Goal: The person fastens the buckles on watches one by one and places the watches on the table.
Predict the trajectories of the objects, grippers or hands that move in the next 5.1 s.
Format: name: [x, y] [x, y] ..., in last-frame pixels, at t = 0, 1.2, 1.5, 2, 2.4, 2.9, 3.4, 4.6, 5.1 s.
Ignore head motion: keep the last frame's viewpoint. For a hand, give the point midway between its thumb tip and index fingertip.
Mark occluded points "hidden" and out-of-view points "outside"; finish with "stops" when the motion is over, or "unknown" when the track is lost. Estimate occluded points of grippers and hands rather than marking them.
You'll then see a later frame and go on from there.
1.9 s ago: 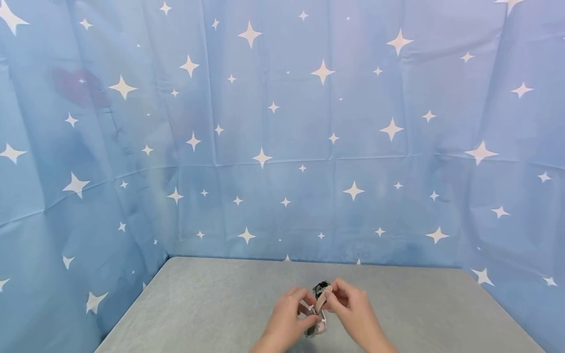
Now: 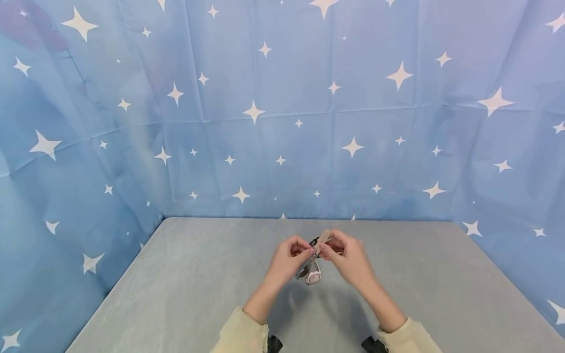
right hand: [326, 245] [323, 255] [322, 252] [325, 247] [326, 250] [326, 254] [327, 255] [320, 257] [318, 261]

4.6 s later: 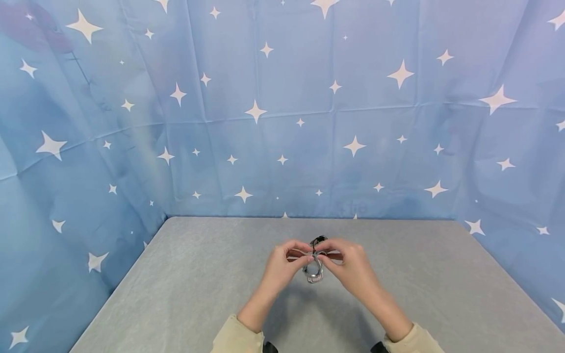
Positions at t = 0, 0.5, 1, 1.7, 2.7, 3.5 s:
blue-gray wristwatch: [313, 269] [311, 265] [307, 267] [309, 267] [306, 274] [296, 261]
left hand: [321, 255] [318, 255] [310, 257] [313, 268] [317, 264] [300, 248]

